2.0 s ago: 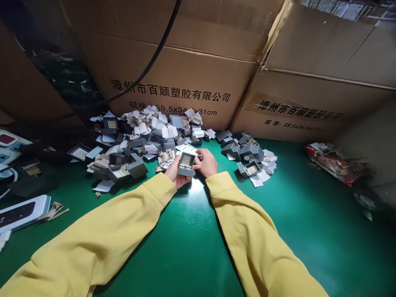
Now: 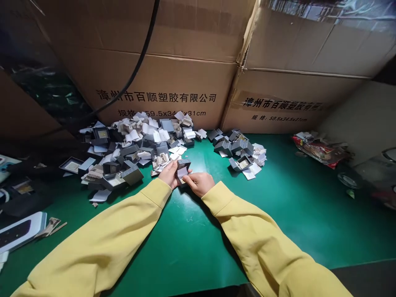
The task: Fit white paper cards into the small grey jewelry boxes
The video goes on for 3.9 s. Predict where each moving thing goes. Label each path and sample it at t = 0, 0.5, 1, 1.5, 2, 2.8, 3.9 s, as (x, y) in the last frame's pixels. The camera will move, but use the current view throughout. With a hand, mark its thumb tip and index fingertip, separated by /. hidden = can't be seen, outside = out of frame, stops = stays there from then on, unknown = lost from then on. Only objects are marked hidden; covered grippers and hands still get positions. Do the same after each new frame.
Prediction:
small grey hinged jewelry box: (183, 172) (185, 172) (184, 172) (182, 173) (174, 170) (182, 173) (186, 174)
white paper card: (183, 172) (182, 172) (182, 173) (182, 174) (173, 171) (181, 175) hidden
white paper card: hidden hidden hidden hidden (176, 150) (194, 161) (185, 170)
left hand: (178, 159)/(184, 160) (179, 161)/(185, 161) (179, 162)/(185, 161) (173, 163)/(180, 159) (162, 161)/(174, 156) (174, 168)/(181, 162) (180, 166)/(186, 165)
right hand: (184, 176)/(188, 184) (183, 173)/(182, 172) (183, 173)/(186, 176) (188, 168)/(184, 167) (175, 148)/(175, 149) (197, 158)/(195, 156) (191, 167)/(191, 167)

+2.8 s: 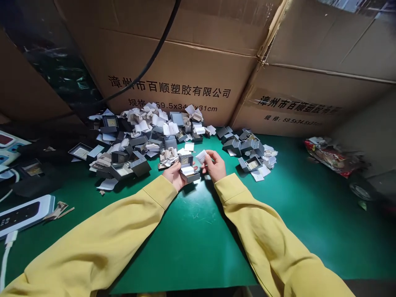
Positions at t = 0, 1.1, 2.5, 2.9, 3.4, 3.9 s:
small grey hinged jewelry box: (189, 168) (193, 170) (190, 174) (198, 167) stops
white paper card: (202, 157) (193, 165) (190, 170) (197, 166) stops
left hand: (181, 162)/(189, 157) (188, 161)/(194, 161) (185, 165)/(193, 165) (192, 159)/(199, 157) stops
right hand: (206, 155)/(203, 152) (200, 163)/(199, 163) (199, 174)/(193, 167) (206, 172)/(198, 161) (207, 172)/(196, 164) (212, 173)/(198, 163)

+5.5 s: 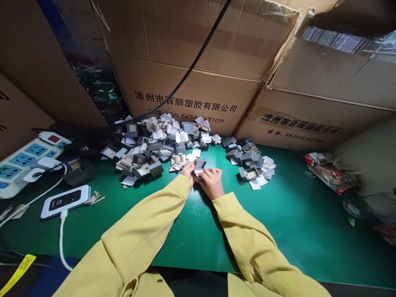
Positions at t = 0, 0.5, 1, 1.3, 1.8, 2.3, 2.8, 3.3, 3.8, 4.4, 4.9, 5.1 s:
small grey hinged jewelry box: (199, 168) (191, 168) (174, 164) (188, 171) (186, 163) (177, 156) (177, 156) (179, 158) (180, 157) (187, 162) (187, 162) (185, 159)
white paper card: (199, 168) (186, 166) (173, 165) (187, 171) (186, 164) (177, 157) (177, 158) (178, 160) (180, 159) (186, 164) (187, 163) (184, 160)
right hand: (200, 178)/(199, 177) (197, 181)/(196, 171) (188, 169)/(188, 164) (214, 166)/(213, 158) (220, 163)/(221, 158) (205, 164)/(202, 163) (193, 145)/(188, 146) (199, 159)/(198, 156) (204, 161)/(201, 157) (204, 161)/(201, 158) (202, 162)/(198, 160) (203, 151)/(199, 150)

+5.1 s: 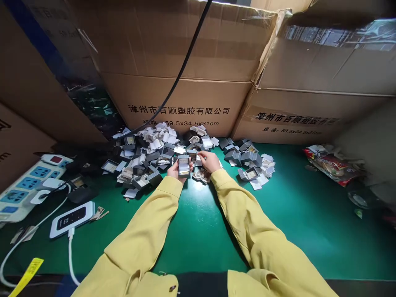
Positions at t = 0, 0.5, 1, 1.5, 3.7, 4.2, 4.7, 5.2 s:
small grey hinged jewelry box: (184, 166) (187, 168) (184, 167) (202, 173) (194, 172) (192, 170) (194, 171) (195, 173)
white paper card: (184, 167) (187, 170) (184, 169) (201, 175) (194, 174) (191, 172) (194, 174) (195, 175)
white creased paper card: hidden (202, 150) (209, 151) (214, 166) (210, 173) (207, 170) (207, 173) (206, 174)
left hand: (178, 161)/(188, 156) (182, 161)/(190, 158) (180, 164)/(189, 159) (196, 166)/(199, 161) (189, 165)/(201, 164) (187, 165)/(199, 163) (189, 165)/(200, 165) (190, 166)/(201, 167)
right hand: (201, 156)/(197, 155) (197, 156)/(193, 151) (210, 152)/(210, 154) (217, 164)/(218, 165) (212, 174)/(211, 171) (210, 176)/(212, 167) (209, 179)/(210, 171) (210, 179)/(209, 168)

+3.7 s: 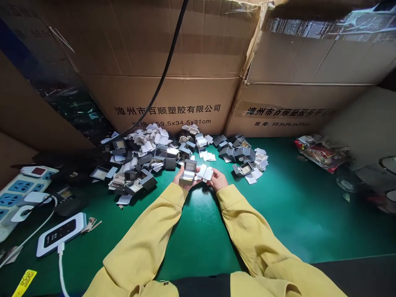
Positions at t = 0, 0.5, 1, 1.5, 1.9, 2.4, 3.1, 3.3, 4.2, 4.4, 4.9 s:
small grey hinged jewelry box: (189, 172) (186, 170) (188, 172) (189, 173) (191, 174) (193, 174) (201, 174) stops
white creased paper card: (205, 172) (201, 170) (201, 173) (201, 173) (201, 174) (203, 173) (220, 165) (217, 168) (209, 175) stops
left hand: (183, 166)/(195, 164) (181, 165)/(193, 163) (183, 166)/(194, 165) (184, 166)/(195, 166) (185, 167)/(196, 167) (187, 167)/(197, 165) (197, 176)/(195, 164) (203, 183)/(199, 169) stops
right hand: (207, 173)/(205, 170) (204, 175)/(206, 166) (204, 178)/(204, 170) (205, 179)/(203, 167) (204, 179)/(203, 166) (203, 179)/(202, 167) (217, 172)/(218, 164) (215, 175)/(216, 164) (209, 185)/(209, 179) (208, 185)/(207, 179) (210, 186)/(205, 180)

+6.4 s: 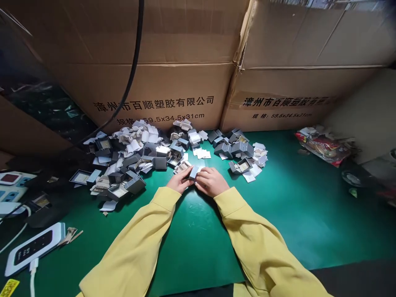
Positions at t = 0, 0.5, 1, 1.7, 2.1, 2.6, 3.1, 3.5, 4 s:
small grey hinged jewelry box: (194, 173) (196, 176) (196, 175) (193, 174) (193, 175) (198, 178) (201, 181) (203, 180) (206, 180)
white creased paper card: (200, 169) (202, 173) (202, 174) (204, 171) (197, 177) (203, 178) (205, 180) (203, 180) (206, 179)
left hand: (194, 182)/(195, 167) (194, 182)/(195, 168) (202, 180)/(196, 167) (192, 174)/(191, 164) (188, 173)/(186, 163) (195, 179)/(193, 171) (195, 180)/(197, 174) (196, 180)/(198, 173) (199, 181)/(203, 174)
right hand: (196, 184)/(195, 182) (196, 186)/(196, 186) (197, 189)/(194, 183) (199, 187)/(193, 181) (202, 181)/(204, 169) (202, 182)/(207, 169) (204, 179)/(204, 175) (206, 175)/(204, 175) (203, 181)/(204, 170)

